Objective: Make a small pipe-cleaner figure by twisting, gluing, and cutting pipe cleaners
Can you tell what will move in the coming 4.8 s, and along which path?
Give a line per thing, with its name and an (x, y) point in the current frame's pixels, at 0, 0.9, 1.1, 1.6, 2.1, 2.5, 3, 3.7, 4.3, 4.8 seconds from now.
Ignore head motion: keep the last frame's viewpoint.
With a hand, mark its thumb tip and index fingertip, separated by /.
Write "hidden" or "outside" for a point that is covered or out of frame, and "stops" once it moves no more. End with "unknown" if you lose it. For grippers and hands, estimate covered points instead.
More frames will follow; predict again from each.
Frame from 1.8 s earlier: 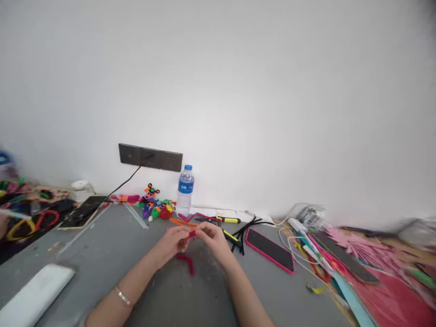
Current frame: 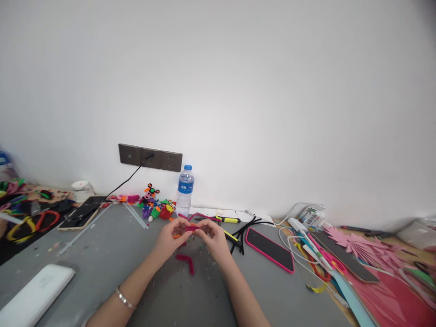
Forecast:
right hand: (196, 229)/(197, 229) (198, 228)/(197, 228) (197, 229)/(197, 229) (197, 229)/(197, 229) (196, 231)/(198, 233) (195, 232)/(198, 233) (195, 232)/(198, 232) (197, 230)/(196, 228) (196, 230)/(195, 230) (203, 222)/(203, 218)

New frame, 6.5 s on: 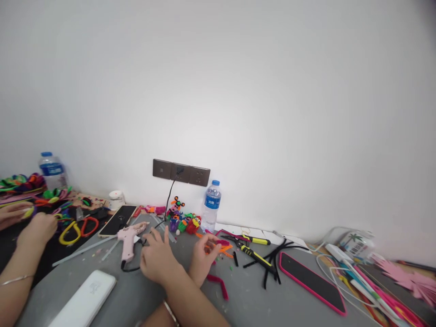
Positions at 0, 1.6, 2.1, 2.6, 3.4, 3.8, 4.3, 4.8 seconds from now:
magenta pipe-cleaner piece: (221, 242) hidden (213, 232) (208, 231) stops
pink hot glue gun: (129, 238) (203, 210) (239, 247) (243, 247) (236, 248) stops
left hand: (219, 245)/(218, 244) (202, 227)/(202, 219) (211, 235)/(207, 233) (208, 234)/(203, 234) (210, 236)/(208, 233) stops
right hand: (140, 258)/(140, 255) (193, 227)/(192, 230) (229, 253)/(228, 263) (240, 250)/(233, 260) (234, 254)/(226, 262) (233, 254)/(222, 258) (233, 254)/(221, 260) (235, 254)/(225, 261)

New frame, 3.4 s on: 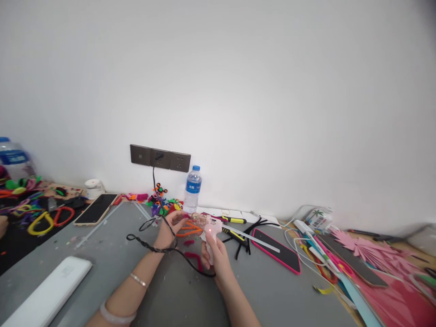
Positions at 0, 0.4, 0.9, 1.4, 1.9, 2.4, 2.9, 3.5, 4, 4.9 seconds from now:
magenta pipe-cleaner piece: (187, 216) (186, 217) (186, 217) (186, 216) (186, 215) (186, 215) (187, 214) (188, 214) (195, 223) (192, 220)
pink hot glue gun: (208, 227) (208, 229) (208, 229) (209, 229) (210, 229) (212, 228) (213, 227) (216, 224) (104, 212) (115, 229)
left hand: (188, 219)/(187, 216) (188, 219)/(188, 216) (188, 219)/(189, 217) (187, 219)/(187, 216) (186, 218)/(185, 216) (186, 217)/(184, 216) (185, 217)/(185, 215) (186, 217)/(184, 215) (195, 226)/(193, 225) unknown
right hand: (208, 233)/(201, 241) (206, 234)/(198, 238) (207, 233)/(197, 240) (208, 233)/(200, 240) (209, 232)/(201, 240) (210, 231)/(202, 239) (211, 231)/(204, 240) (215, 227)/(206, 228) (107, 232)/(126, 200) (158, 254)/(152, 262)

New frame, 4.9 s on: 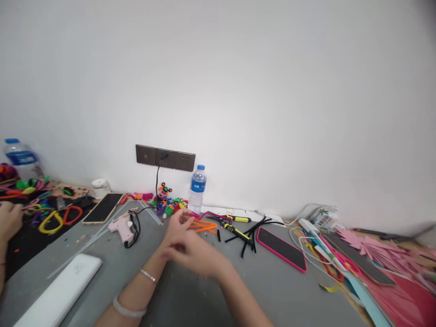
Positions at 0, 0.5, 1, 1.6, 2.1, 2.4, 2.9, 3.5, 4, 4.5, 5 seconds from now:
magenta pipe-cleaner piece: (196, 254) (196, 254) (210, 222) (206, 222) (204, 224) stops
right hand: (167, 252)/(161, 259) (200, 257)/(200, 256) (212, 223)/(213, 225) (211, 222)/(209, 225) (208, 223)/(208, 228) (208, 224)/(207, 227) (209, 225)/(208, 231) stops

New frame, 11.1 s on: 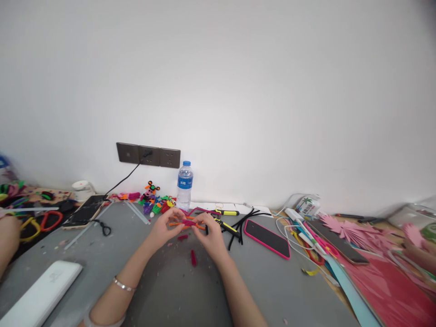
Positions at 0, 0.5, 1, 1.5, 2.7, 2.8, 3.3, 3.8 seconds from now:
magenta pipe-cleaner piece: (189, 223) (188, 223) (189, 223) (189, 223) (192, 218) (194, 217) (201, 215) (198, 215)
magenta pipe-cleaner piece: (190, 223) (190, 224) (190, 224) (191, 224) (193, 220) (195, 218) (201, 217) (199, 217)
left hand: (184, 225)/(184, 219) (183, 224)/(182, 220) (185, 225)/(181, 219) (184, 224)/(181, 220) (173, 209)/(172, 220) (174, 209)/(173, 218) (178, 211)/(180, 213) (174, 210)/(176, 215)
right hand: (195, 226)/(193, 226) (194, 227)/(192, 226) (194, 228)/(192, 227) (194, 228)/(192, 227) (195, 222)/(197, 224) (197, 220)/(198, 223) (202, 217)/(200, 223) (200, 217)/(198, 223)

